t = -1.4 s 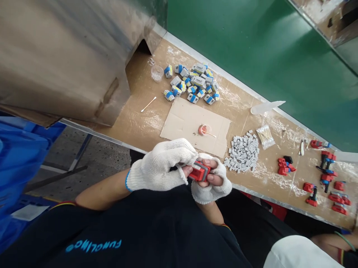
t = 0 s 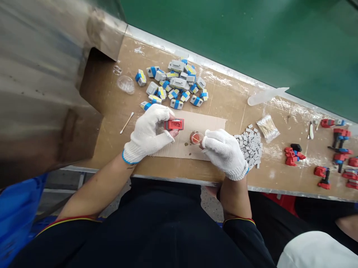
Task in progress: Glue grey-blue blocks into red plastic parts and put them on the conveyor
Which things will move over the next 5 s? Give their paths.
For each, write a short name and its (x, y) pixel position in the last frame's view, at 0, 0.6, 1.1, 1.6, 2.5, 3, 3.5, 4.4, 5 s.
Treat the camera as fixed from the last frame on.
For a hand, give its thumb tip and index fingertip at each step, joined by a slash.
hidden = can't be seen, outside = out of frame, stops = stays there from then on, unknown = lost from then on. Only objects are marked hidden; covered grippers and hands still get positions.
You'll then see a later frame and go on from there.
red plastic part with grey stripe: (175, 124) (168, 127) (167, 119) (172, 118) (188, 142) (188, 142) (188, 142) (187, 141) (185, 140)
cotton swab with red-stained tip: (199, 141) (198, 139) (198, 140) (200, 139) (206, 144) (200, 143) (200, 144) (203, 144) (204, 142)
left hand: (174, 130)/(174, 122) (165, 130)/(164, 109) (157, 116)/(165, 108) (176, 130)/(170, 114) (189, 153)/(185, 142) unknown
right hand: (203, 141)/(202, 150) (198, 140)/(197, 145) (198, 139)/(200, 146) (199, 139)/(203, 146) (216, 144)/(218, 149) (206, 142)/(210, 147) (205, 144)/(208, 148) (204, 143)/(210, 147) (203, 144)/(210, 145)

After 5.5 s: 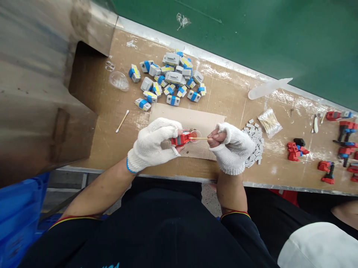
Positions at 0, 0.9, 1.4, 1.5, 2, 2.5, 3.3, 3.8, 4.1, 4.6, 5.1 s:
cotton swab with red-stained tip: (201, 138) (202, 138) (202, 137) (202, 137) (201, 138) (198, 141) (198, 142) (205, 142) (203, 141) (197, 142) (216, 140)
right hand: (200, 139)/(207, 141) (201, 136)/(208, 141) (205, 135)/(208, 142) (205, 134)/(208, 142) (203, 137)/(207, 143) (199, 141)/(204, 148) (197, 143)/(203, 149) (206, 141)/(213, 148) (208, 140)/(213, 150) (200, 141)/(206, 149) (224, 143)/(228, 150)

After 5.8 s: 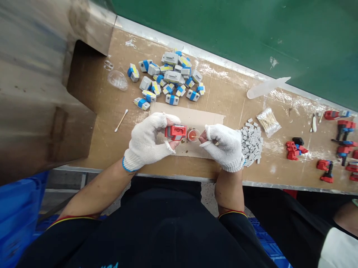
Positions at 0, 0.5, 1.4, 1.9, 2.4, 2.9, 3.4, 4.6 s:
red plastic part with grey stripe: (176, 132) (177, 133) (183, 144) (183, 144) (182, 144) (180, 142) (183, 143) (183, 145)
cotton swab with red-stained tip: (199, 137) (199, 137) (200, 143) (199, 142) (199, 141) (200, 141) (200, 143) (198, 145)
left hand: (178, 141)/(176, 125) (178, 141)/(178, 126) (183, 151)/(188, 142) (183, 151)/(189, 144) (183, 150)/(186, 144) (184, 148)/(186, 139) (186, 152)/(186, 140) (186, 153)/(188, 145)
right hand: (199, 134)/(205, 144) (200, 136)/(204, 144) (196, 145)/(207, 153) (195, 143)/(204, 153) (194, 141)/(200, 152) (195, 142)/(204, 152) (198, 145)/(208, 152) (194, 148)/(203, 155)

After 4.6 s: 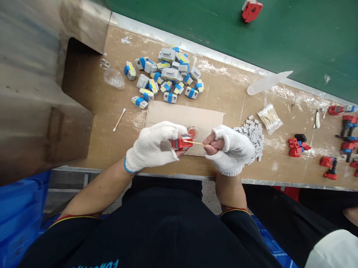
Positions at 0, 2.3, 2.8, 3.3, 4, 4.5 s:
right hand: (192, 146)/(202, 153) (206, 145)/(210, 150) (200, 146)/(207, 152) (208, 146)/(213, 152) (193, 142)/(202, 155) (192, 143)/(193, 153)

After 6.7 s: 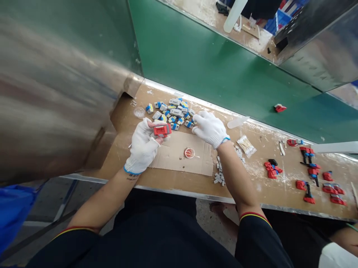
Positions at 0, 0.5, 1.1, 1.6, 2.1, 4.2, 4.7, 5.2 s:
red plastic part with grey stripe: (162, 130) (166, 164) (172, 177) (177, 180) (175, 183) (186, 206) stops
grey-blue block with yellow marks: (189, 124) (189, 129) (197, 213) (185, 202) (181, 209) (188, 216) (189, 215) (191, 216)
left hand: (165, 139)/(154, 128) (167, 174)/(164, 165) (171, 189)/(169, 174) (179, 213)/(173, 182) (175, 215)/(169, 185) (188, 221)/(192, 203) (193, 223)/(194, 203) (194, 221)/(190, 207)
right hand: (196, 129)/(194, 126) (192, 129)/(189, 126) (205, 196)/(209, 198) (179, 204)/(185, 197) (182, 213)/(183, 209) (208, 207)/(185, 202) (209, 201)/(190, 199) (208, 193)/(189, 199)

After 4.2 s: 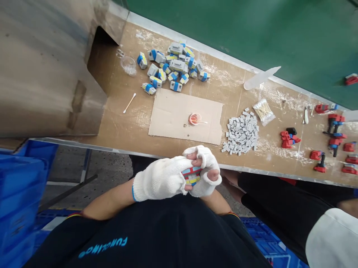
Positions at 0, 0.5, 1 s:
right hand: (216, 171)/(190, 167) (218, 165)/(196, 164) (217, 158)/(194, 165)

